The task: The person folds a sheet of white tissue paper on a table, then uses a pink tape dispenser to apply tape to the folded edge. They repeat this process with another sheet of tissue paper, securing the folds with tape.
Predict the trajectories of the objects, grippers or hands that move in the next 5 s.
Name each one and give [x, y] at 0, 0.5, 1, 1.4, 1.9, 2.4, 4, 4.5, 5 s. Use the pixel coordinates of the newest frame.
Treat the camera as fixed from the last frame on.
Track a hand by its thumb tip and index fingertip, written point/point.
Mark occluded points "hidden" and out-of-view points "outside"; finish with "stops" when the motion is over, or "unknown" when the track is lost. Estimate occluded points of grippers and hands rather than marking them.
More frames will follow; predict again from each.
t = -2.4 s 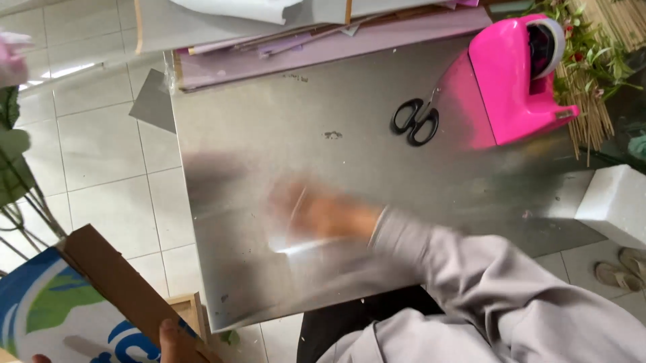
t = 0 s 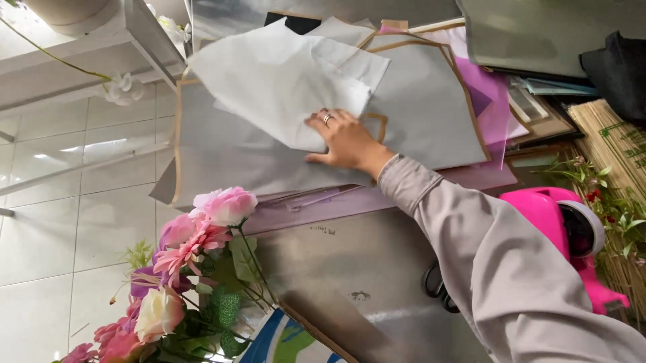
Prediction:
flower bouquet in blue and white cardboard holder: hidden hidden [299, 288] [354, 250] [354, 287] stops
white tissue paper sheet: [288, 81] [350, 145] [439, 306] [433, 292] [494, 291] [631, 340] [507, 348] stops
white tissue paper sheet: [293, 83] [354, 152] [435, 318] [440, 308] [466, 321] [452, 329] stops
right hand: [303, 146]/[307, 120] [390, 181]/[389, 167] [488, 361]/[495, 340] [514, 335]/[530, 336] [577, 342]/[596, 313] outside outside outside outside

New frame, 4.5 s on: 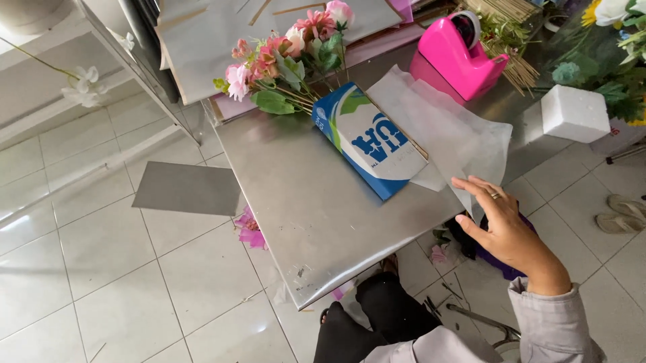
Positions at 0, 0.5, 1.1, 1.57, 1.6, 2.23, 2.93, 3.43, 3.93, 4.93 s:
flower bouquet in blue and white cardboard holder: [340, 103] [340, 103] [340, 103] [340, 103] [340, 103] [340, 103] [340, 103] [340, 103] [331, 60] [303, 48]
white tissue paper sheet: [462, 146] [462, 146] [462, 146] [462, 146] [462, 146] [462, 146] [462, 146] [462, 146] [422, 139] [501, 55]
green hot glue gun: hidden hidden [231, 280] [338, 198] [340, 197] [328, 174] [307, 187] stops
right hand: [458, 220]/[453, 184] [292, 354]/[270, 336] [295, 315]/[303, 302] [353, 220]/[347, 196] [355, 214]/[348, 196] [334, 199]/[337, 172] [441, 153]/[437, 139] [441, 148]/[441, 113] [425, 119]/[431, 103] outside

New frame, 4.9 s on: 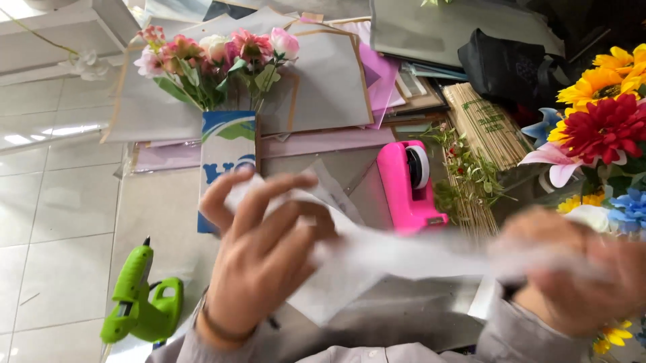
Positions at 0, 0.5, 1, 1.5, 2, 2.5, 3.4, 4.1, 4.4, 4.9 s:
white tissue paper sheet: [394, 254] [342, 321] [353, 273] [372, 300] [329, 292] [315, 306] [320, 304] [319, 297] [318, 284] [313, 274]
left hand: [338, 231]/[323, 237] [280, 349]/[294, 356] [307, 284]/[302, 269] [305, 334]/[321, 326] [262, 338]/[273, 319] [258, 354]/[261, 346] [250, 313]/[247, 313] [253, 307]/[251, 309] [246, 314]/[246, 324] [246, 316]/[245, 328]
right hand: [529, 273]/[582, 249] outside/[370, 346] [411, 244]/[401, 246] [479, 313]/[455, 311] [381, 323]/[378, 320] [373, 289]/[353, 268] [368, 317]/[350, 293] [349, 290]/[350, 297] [342, 255]/[337, 251] [328, 248]/[341, 254]

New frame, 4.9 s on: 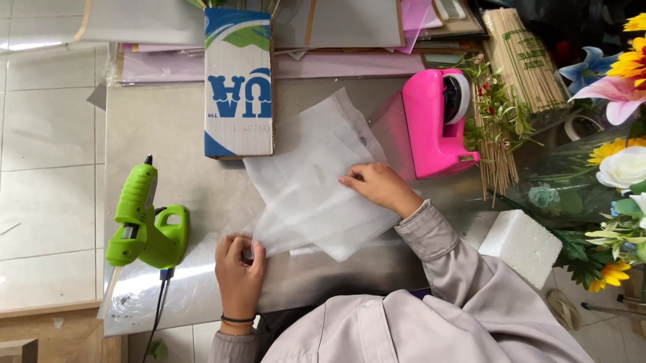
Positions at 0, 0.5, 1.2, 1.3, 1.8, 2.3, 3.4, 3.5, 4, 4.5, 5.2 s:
white tissue paper sheet: [321, 207] [320, 207] [319, 204] [317, 205] [322, 205] [323, 206] [325, 208] [324, 207] [325, 212] [330, 229] [330, 214]
left hand: [255, 242]/[254, 254] [248, 229]/[245, 235] [250, 229]/[244, 232] [250, 229]/[244, 233] [250, 232]/[244, 237] [323, 255]/[328, 260] [329, 234]/[335, 242] [334, 236]/[334, 253] [339, 242]/[332, 275] [344, 247]/[337, 294] [358, 224]/[359, 226]
right hand: [341, 180]/[353, 188] [339, 171]/[349, 174] [336, 173]/[347, 167] [339, 179]/[350, 168] [332, 238]/[331, 234] [336, 228]/[341, 234] [344, 247]/[352, 241] [351, 248]/[345, 259] [345, 236]/[351, 261] [347, 254]/[352, 276] [374, 257]/[375, 263]

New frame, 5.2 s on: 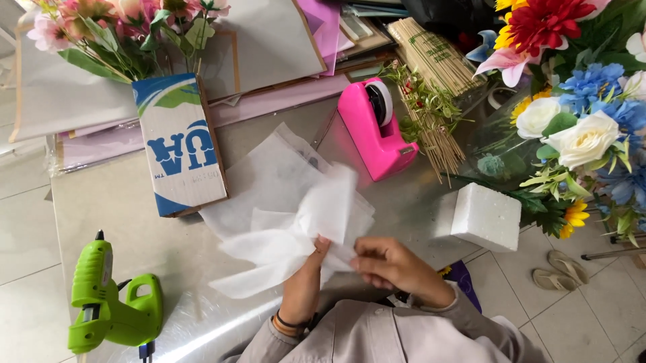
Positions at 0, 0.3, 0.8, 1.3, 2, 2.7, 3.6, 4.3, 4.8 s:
white tissue paper sheet: [298, 237] [288, 239] [291, 243] [304, 237] [303, 228] [331, 249] [332, 259] [309, 195] [333, 231]
left hand: [326, 238]/[330, 241] [314, 229]/[326, 228] [319, 230]/[319, 249] [308, 233]/[337, 225] [336, 232]/[339, 223] [379, 234]/[380, 211] [357, 235]/[355, 232] [371, 194]/[390, 194] [336, 206]/[335, 178]
right hand: [352, 266]/[355, 272] [352, 243]/[353, 231] [346, 239]/[343, 237] [351, 240]/[350, 233] [338, 247]/[340, 243] [381, 224]/[379, 217] [374, 217]/[373, 213] [380, 216]/[381, 208] [373, 218]/[375, 211]

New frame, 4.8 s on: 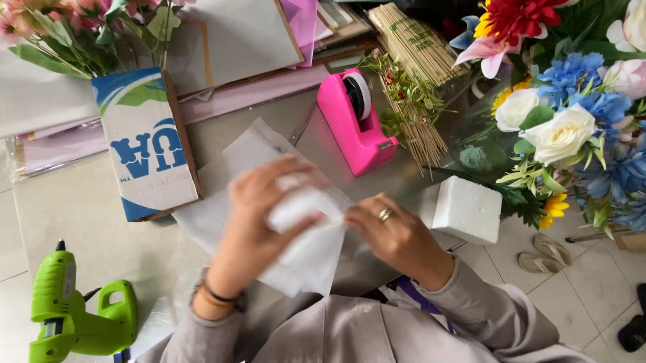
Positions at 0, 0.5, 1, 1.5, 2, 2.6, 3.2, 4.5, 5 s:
white tissue paper sheet: [306, 237] [312, 291] [308, 289] [312, 289] [318, 266] [365, 269] [359, 252] [338, 256] [307, 276]
pink tape dispenser: [354, 122] [354, 122] [356, 135] [363, 164] stops
left hand: [307, 211]/[305, 182] [338, 261]/[334, 264] [318, 251]/[317, 256] [320, 252]/[319, 257] [311, 243]/[315, 241] [361, 233]/[357, 237] [362, 225]/[360, 224] [343, 224]/[346, 227] [342, 253]/[342, 265]
right hand: [349, 221]/[351, 214] [342, 248]/[339, 243] [363, 171]/[387, 148] [387, 176]/[385, 179] [404, 209]/[400, 213] [367, 228]/[364, 230] [369, 222]/[357, 204] [350, 220]/[348, 199] [344, 251]/[342, 245]

